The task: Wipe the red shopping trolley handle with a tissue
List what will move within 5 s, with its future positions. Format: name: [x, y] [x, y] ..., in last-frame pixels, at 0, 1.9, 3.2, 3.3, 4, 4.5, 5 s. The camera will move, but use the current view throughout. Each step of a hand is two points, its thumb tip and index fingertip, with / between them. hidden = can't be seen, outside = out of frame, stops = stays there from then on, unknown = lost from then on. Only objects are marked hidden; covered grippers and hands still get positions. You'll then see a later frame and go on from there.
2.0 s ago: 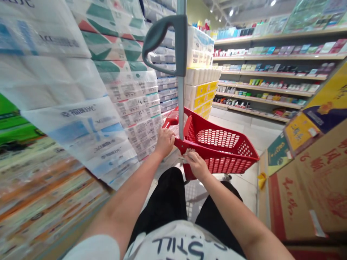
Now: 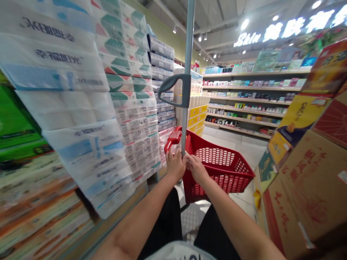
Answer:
crumpled white tissue: [175, 149] [203, 196] [209, 175] [203, 176] [223, 170] [208, 171] [199, 175]
right hand: [190, 161]/[187, 153] [207, 202]/[202, 196] [212, 178]/[206, 175] [207, 179]/[200, 174] [225, 171]/[222, 168] [212, 172]/[208, 170] [204, 175]/[200, 172]

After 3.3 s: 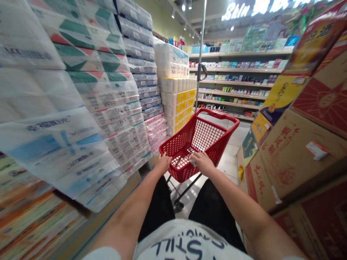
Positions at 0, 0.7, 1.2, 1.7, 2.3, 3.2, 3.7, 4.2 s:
red shopping trolley: [195, 147] [198, 150] [203, 148] [205, 150] [206, 149] [199, 148] stops
crumpled white tissue: [193, 160] [212, 152] [197, 155] [189, 160] [212, 153] [218, 148] [216, 159] [204, 155]
left hand: [172, 160]/[174, 163] [173, 162]/[175, 162] [178, 163]/[180, 155] [181, 168]/[182, 155] [180, 165]/[182, 154] [178, 163]/[182, 153] stops
right hand: [196, 163]/[190, 159] [213, 153]/[210, 151] [201, 156]/[197, 154] [194, 159]/[190, 157] [216, 155]/[212, 147] [223, 153]/[219, 148] [216, 163]/[211, 157] [206, 160]/[202, 154]

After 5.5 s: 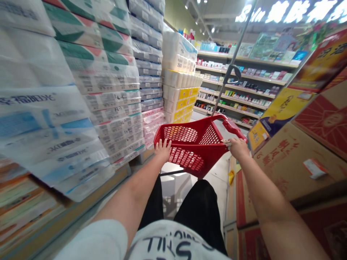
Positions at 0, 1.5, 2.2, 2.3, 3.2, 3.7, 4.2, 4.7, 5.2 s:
crumpled white tissue: [227, 143] [205, 149] [187, 150] [186, 154] [189, 157] [190, 159] [201, 149] [193, 145] [183, 141]
left hand: [167, 153]/[171, 142] [186, 150]/[192, 139] unknown
right hand: [232, 144]/[228, 142] [210, 150]/[206, 148] [190, 158]/[187, 147] [193, 158]/[189, 147] [181, 169]/[174, 165] [197, 158]/[191, 154] [208, 147]/[203, 145] [201, 146]/[195, 145] [188, 148]/[184, 138]

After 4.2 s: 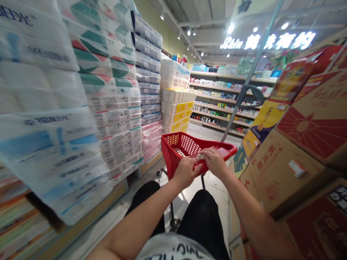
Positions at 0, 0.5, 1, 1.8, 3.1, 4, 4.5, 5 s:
red shopping trolley: [191, 152] [194, 154] [188, 154] [185, 161] [186, 158] [189, 155] [180, 151] [182, 151]
crumpled white tissue: [198, 157] [191, 154] [182, 150] hidden [205, 172] [181, 142] hidden hidden
left hand: [201, 164]/[197, 167] [181, 155]/[177, 161] [177, 150]/[174, 154] [174, 153]/[171, 157] [172, 149]/[170, 154] [187, 157]/[186, 148] [162, 142]/[164, 141] [181, 156]/[184, 152]
right hand: [205, 154]/[200, 153] [198, 154]/[193, 153] [187, 156]/[183, 147] [189, 150]/[193, 155] [205, 167]/[200, 157] [199, 154]/[200, 150] [183, 157]/[185, 152] [190, 163]/[185, 158]

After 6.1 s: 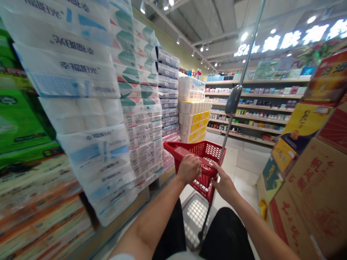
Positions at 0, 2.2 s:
right hand: [214, 180]/[211, 162] [207, 174]/[202, 164]

